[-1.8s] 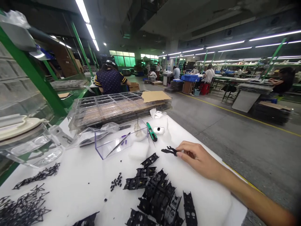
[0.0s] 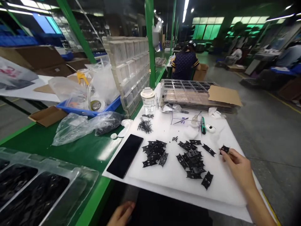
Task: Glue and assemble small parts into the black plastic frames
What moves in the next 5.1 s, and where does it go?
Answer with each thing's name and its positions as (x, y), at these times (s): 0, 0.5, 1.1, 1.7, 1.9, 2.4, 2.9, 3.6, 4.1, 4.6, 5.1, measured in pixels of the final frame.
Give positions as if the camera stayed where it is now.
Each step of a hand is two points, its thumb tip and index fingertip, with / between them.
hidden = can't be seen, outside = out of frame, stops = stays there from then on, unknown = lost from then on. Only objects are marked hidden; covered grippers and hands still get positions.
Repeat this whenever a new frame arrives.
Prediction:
black plastic frame: (225, 149) (186, 139) (167, 111) (182, 63) (172, 69) (177, 80) (187, 86) (187, 87) (189, 86) (182, 84) (189, 82)
right hand: (221, 152)/(224, 157) (184, 144)/(187, 147) (167, 109)/(169, 120) (168, 138)/(169, 138) (167, 142)/(170, 141) (170, 126)/(169, 128) (195, 92)/(196, 89) (201, 83)/(199, 83) (195, 87)/(195, 85) (193, 84)/(191, 83) (194, 85)/(193, 86)

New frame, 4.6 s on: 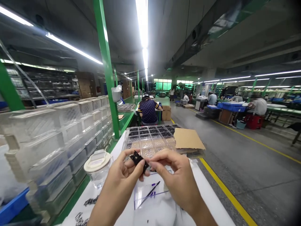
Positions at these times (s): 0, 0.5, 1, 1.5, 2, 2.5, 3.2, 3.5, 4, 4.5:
black plastic frame: (139, 161) (148, 157) (153, 163) (153, 165) (154, 164) (150, 166) (149, 166) (149, 163) (155, 168) (155, 168)
left hand: (148, 157)/(142, 154) (153, 164)/(151, 160) (159, 169)/(158, 172) (160, 176)/(161, 163) (159, 175)/(157, 178) (159, 176)/(156, 183) (156, 175)/(153, 185) (158, 173)/(158, 181) (160, 174)/(165, 164) (162, 180)/(167, 175)
right hand: (151, 164)/(148, 165) (153, 164)/(152, 168) (155, 164)/(154, 167) (158, 162)/(154, 165) (158, 162)/(155, 166) (157, 163)/(153, 169) (156, 164)/(150, 169) (153, 162)/(152, 164) (157, 159)/(149, 164) (155, 161)/(148, 166)

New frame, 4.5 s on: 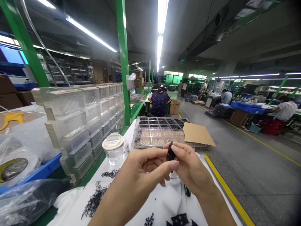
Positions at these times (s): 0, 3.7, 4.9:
black plastic frame: (171, 153) (165, 148) (167, 148)
left hand: (179, 163)/(183, 160) (176, 156)/(173, 156) (173, 160)/(172, 149)
right hand: (171, 146)/(163, 150) (172, 144)/(171, 147) (172, 150)/(171, 154)

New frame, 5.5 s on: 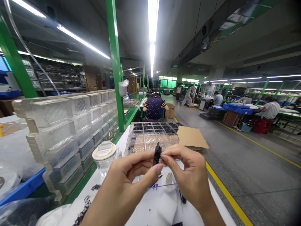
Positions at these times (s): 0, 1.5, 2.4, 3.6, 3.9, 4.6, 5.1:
black plastic frame: (157, 155) (165, 152) (164, 151) (162, 151) (161, 149) (165, 153) (163, 154)
left hand: (164, 166)/(165, 154) (170, 166)/(168, 150) (171, 165)/(168, 149) (167, 166)/(167, 156) (170, 160)/(167, 152) (169, 156)/(172, 157) (168, 155)/(169, 171)
right hand: (164, 156)/(161, 161) (172, 153)/(170, 157) (171, 154)/(169, 158) (168, 154)/(165, 157) (167, 152)/(164, 153) (170, 147)/(158, 146) (167, 147)/(156, 147)

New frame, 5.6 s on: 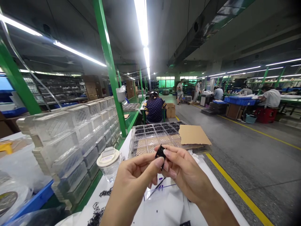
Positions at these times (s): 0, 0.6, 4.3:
black plastic frame: (160, 155) (160, 155) (155, 149)
left hand: (164, 157)/(160, 179) (162, 156)/(162, 173) (159, 155)/(160, 149)
right hand: (163, 148)/(154, 151) (163, 149)/(152, 150) (168, 154)/(167, 153)

